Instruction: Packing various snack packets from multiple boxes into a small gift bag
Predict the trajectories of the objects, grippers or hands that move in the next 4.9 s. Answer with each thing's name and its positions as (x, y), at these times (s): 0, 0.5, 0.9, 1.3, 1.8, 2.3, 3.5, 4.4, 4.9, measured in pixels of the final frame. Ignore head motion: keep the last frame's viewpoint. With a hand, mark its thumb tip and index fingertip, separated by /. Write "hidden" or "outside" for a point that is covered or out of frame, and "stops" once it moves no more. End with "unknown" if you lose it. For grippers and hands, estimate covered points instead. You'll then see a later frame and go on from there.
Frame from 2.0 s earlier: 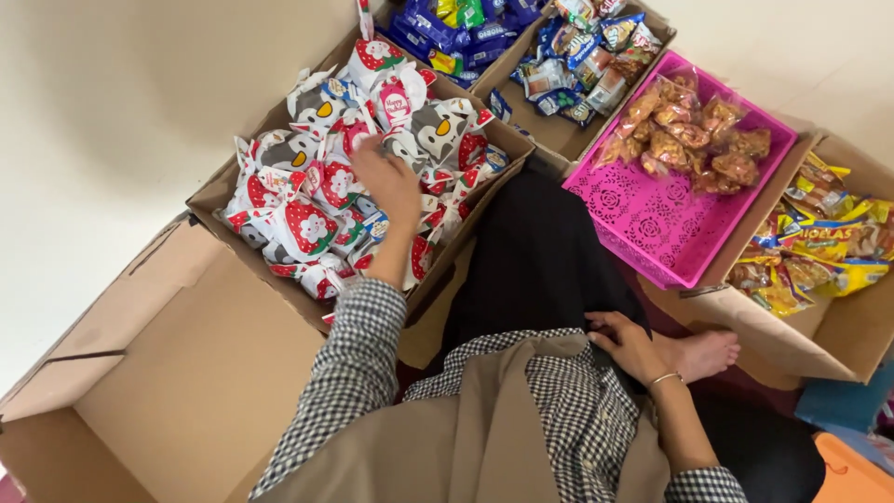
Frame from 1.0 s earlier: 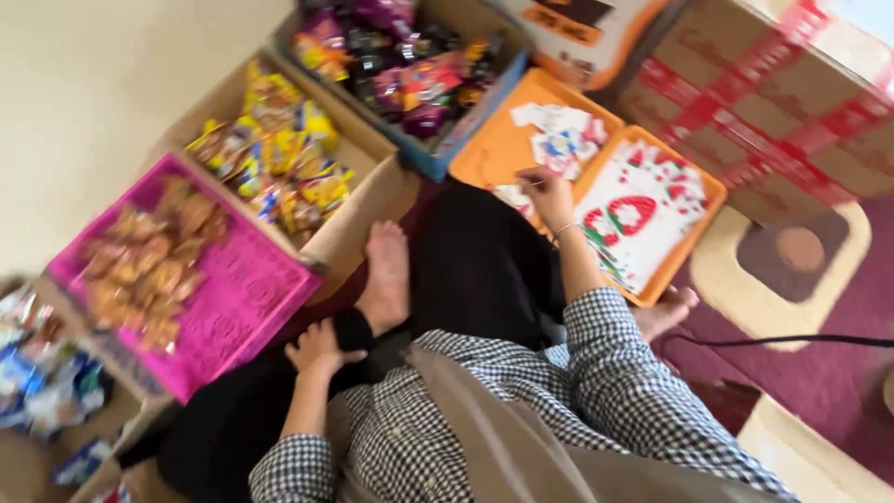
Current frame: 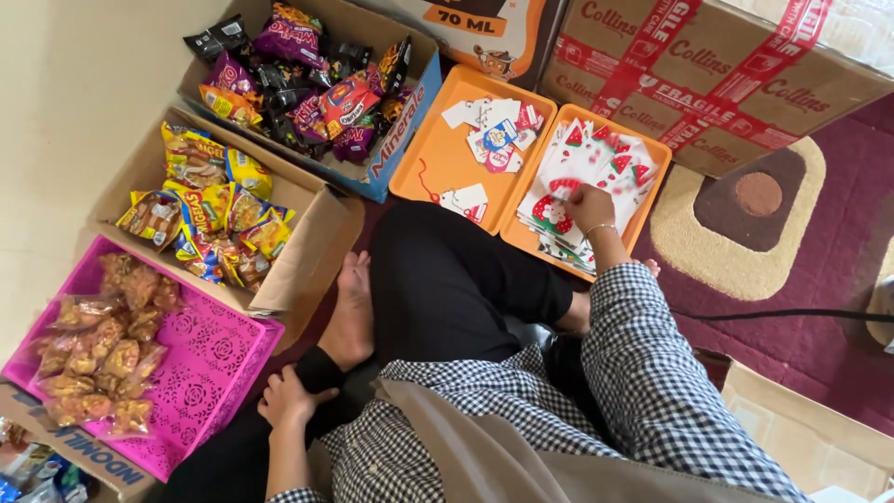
white strawberry-print gift bag: (584, 193) (585, 197) (580, 181) (538, 134) (346, 238) (306, 312) (249, 361) (218, 380) (151, 445)
left hand: (336, 394)/(292, 370) (336, 394)/(292, 371) (335, 393)/(292, 372) (333, 393)/(291, 375) (334, 333)/(325, 316) (247, 353)/(248, 355) (210, 410)/(171, 413) (191, 424)/(160, 422) (92, 495)/(82, 498)
right hand: (568, 205)/(573, 204) (563, 223)/(568, 226) (590, 169)/(596, 174) (552, 140)/(557, 141) (347, 267)/(355, 252) (302, 314)/(297, 300) (243, 360)/(234, 363) (234, 393)/(221, 387) (164, 458)/(139, 463)

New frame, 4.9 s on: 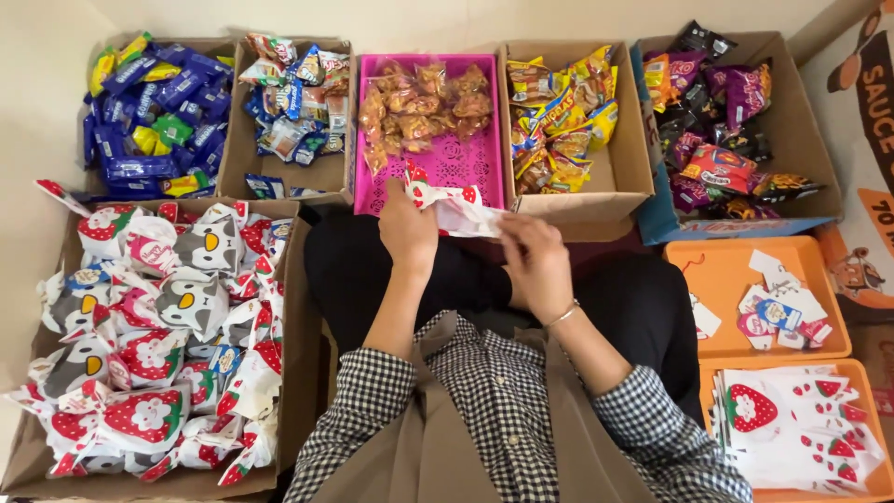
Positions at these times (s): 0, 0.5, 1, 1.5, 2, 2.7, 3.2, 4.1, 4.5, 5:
white strawberry-print gift bag: (457, 211) (464, 210) (385, 181) (352, 190) (353, 193) (408, 195) (368, 188) (221, 144) (241, 147) (243, 154)
clear packet of brown snacks: (374, 158) (374, 158) (374, 158) (387, 158) (410, 161) hidden hidden (248, 173) (269, 180) (269, 189)
blue and white snack packet: (302, 193) (302, 193) (302, 193) (302, 193) (302, 193) (302, 193) (302, 193) (309, 179) (320, 168) (336, 151)
left hand: (421, 198)/(412, 191) (433, 203)/(422, 191) (358, 192)/(344, 192) (334, 187)/(311, 192) (332, 192)/(309, 197) (385, 183)/(384, 191) (335, 171)/(330, 174) (191, 140)/(179, 154) (208, 142)/(200, 153) (210, 149)/(204, 164)
right hand: (502, 237)/(496, 223) (466, 219)/(459, 217) (413, 129)/(398, 134) (359, 148)/(366, 134) (399, 156)/(391, 151) (406, 200)/(400, 198) (370, 195)/(367, 183) (333, 185)/(324, 187) (323, 175)/(311, 173) (342, 180)/(337, 171)

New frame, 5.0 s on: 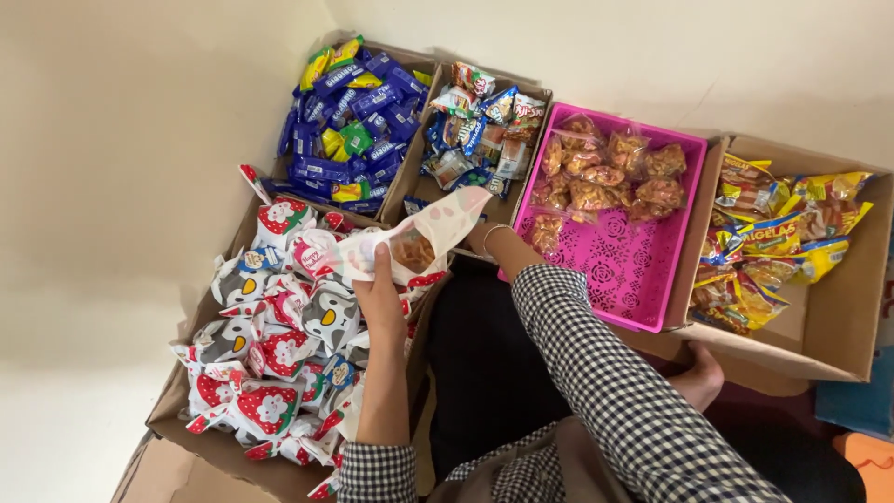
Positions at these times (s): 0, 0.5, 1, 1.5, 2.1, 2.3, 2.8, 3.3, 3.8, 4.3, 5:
white strawberry-print gift bag: (411, 247) (436, 257) (530, 307) (570, 370) (530, 403) (521, 408) (497, 414) (519, 395) (488, 345) (425, 258) (427, 239)
clear packet of brown snacks: (412, 251) (437, 261) (532, 313) hidden hidden hidden hidden hidden hidden hidden hidden
blue and white snack packet: (492, 238) (524, 234) (658, 307) (577, 391) (534, 419) (524, 417) (495, 410) (487, 379) (478, 347) (427, 260) (424, 238)
left hand: (385, 245)/(370, 245) (415, 256)/(400, 249) (519, 298)/(500, 281) (561, 354)/(546, 342) (530, 404)/(509, 385) (499, 405)/(481, 389) (473, 400)/(456, 385) (502, 397)/(475, 388) (459, 335)/(438, 316) (414, 287)/(379, 248) (321, 230)/(295, 202)
right hand: (481, 248)/(477, 234) (507, 241)/(527, 223) (648, 320)/(680, 288) (600, 381)/(590, 377) (540, 408)/(542, 394) (524, 442)/(505, 432) (513, 412)/(499, 394) (549, 385)/(554, 383) (538, 322)/(537, 312) (475, 237)/(473, 217) (469, 217)/(469, 203)

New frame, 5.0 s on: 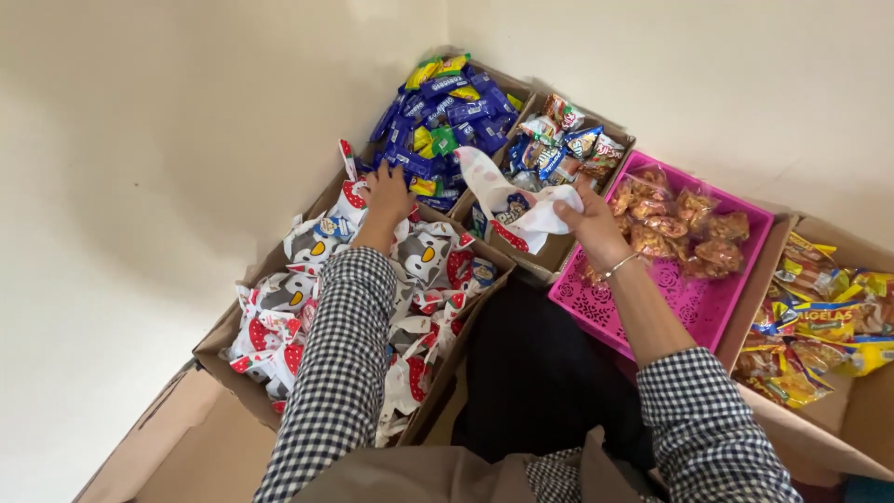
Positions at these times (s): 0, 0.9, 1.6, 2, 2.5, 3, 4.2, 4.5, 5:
white strawberry-print gift bag: (514, 212) (472, 215) (478, 230) (553, 303) (649, 414) (710, 461) outside outside outside
blue and white snack packet: (513, 210) (475, 216) (478, 230) (547, 299) (646, 397) hidden hidden hidden hidden
dark blue wafer packet: hidden hidden (466, 135) (574, 234) (714, 351) (722, 470) outside outside outside
left hand: (414, 195)/(399, 167) (400, 175)/(405, 172) (431, 137)/(438, 123) (543, 230)/(554, 230) (640, 350)/(621, 328) (743, 436)/(750, 425) outside/(785, 474) outside outside
right hand: (557, 201)/(559, 190) (512, 207)/(509, 197) (515, 219)/(513, 190) (580, 265)/(583, 241) (717, 382)/(714, 369) (744, 495)/(751, 479) outside outside outside

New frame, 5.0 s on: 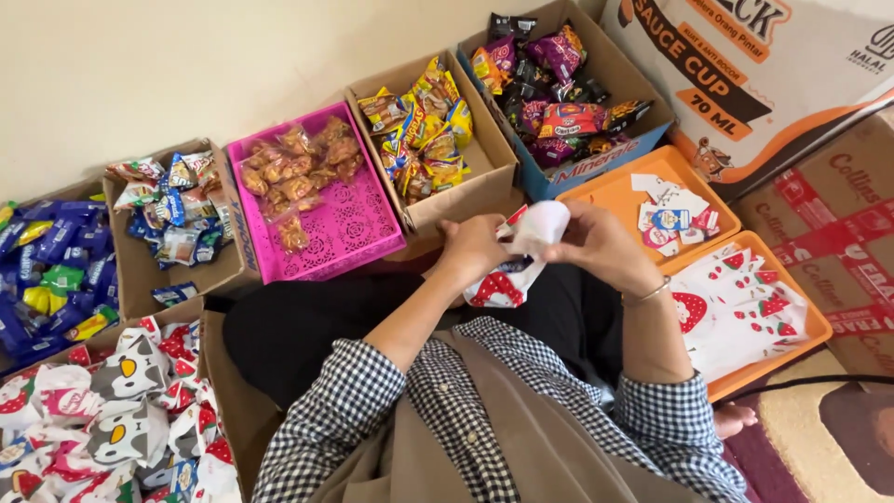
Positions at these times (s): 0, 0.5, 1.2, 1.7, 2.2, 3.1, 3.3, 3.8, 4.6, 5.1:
white strawberry-print gift bag: (511, 265) (531, 266) (541, 215) (535, 232) (546, 238) (541, 225) (540, 221) (537, 223) (527, 235) (531, 246)
dark blue wafer packet: (514, 263) (535, 264) (539, 211) hidden hidden hidden hidden hidden hidden hidden
blue and white gift tag with red string: (609, 245) (609, 245) (609, 245) (609, 245) (609, 245) (609, 245) (599, 226) (656, 211) (605, 189) (589, 213)
left hand: (525, 254)/(511, 236) (529, 249)/(524, 232) (535, 213)/(500, 173) (500, 198)/(516, 210) (565, 214)/(548, 193) (556, 202)/(542, 209) (555, 201)/(542, 208) (553, 204)/(540, 214) (548, 223)/(541, 223) (547, 235)/(542, 231)
right hand: (537, 259)/(539, 225) (628, 201)/(609, 217) (584, 208)/(591, 186) (583, 190)/(585, 193) (568, 202)/(573, 200) (608, 231)/(617, 227) (630, 209)/(638, 212) (649, 200)/(652, 184) (617, 179)/(619, 150) (613, 189)/(596, 176)

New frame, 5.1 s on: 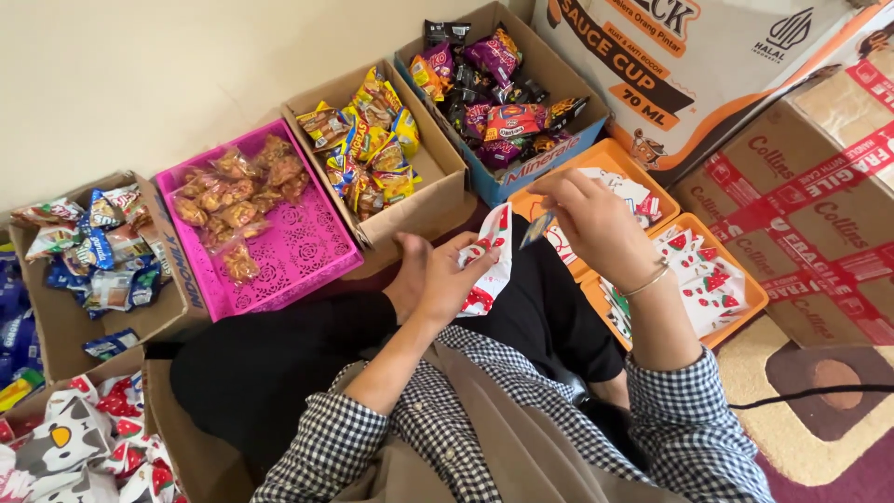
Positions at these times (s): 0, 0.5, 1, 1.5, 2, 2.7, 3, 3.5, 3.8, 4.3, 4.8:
white strawberry-print gift bag: (485, 265) (483, 258) (475, 253) (475, 266) (470, 265) (470, 268) (473, 279) (483, 285) (479, 277) (452, 272) (430, 258)
blue and white gift tag with red string: (536, 228) (590, 226) (544, 223) (541, 253) (483, 232) (495, 246) (501, 253) (513, 267) (495, 282) (476, 279) (461, 277)
left hand: (499, 253)/(494, 249) (494, 256)/(489, 240) (482, 243)/(481, 228) (488, 255)/(486, 237) (485, 254)/(482, 237) (484, 245)/(483, 216) (500, 250)/(494, 236) (499, 269)/(494, 264) (504, 269)/(485, 240) (450, 235)/(435, 227) (397, 211)/(389, 210)
right hand: (555, 204)/(537, 193) (626, 177)/(589, 178) (566, 192)/(565, 185) (549, 223)/(545, 206) (520, 230)/(514, 212) (497, 237)/(500, 225) (497, 244)/(499, 229) (540, 214)/(545, 226) (516, 233)/(522, 245) (478, 281)/(477, 248) (477, 251)/(472, 263)

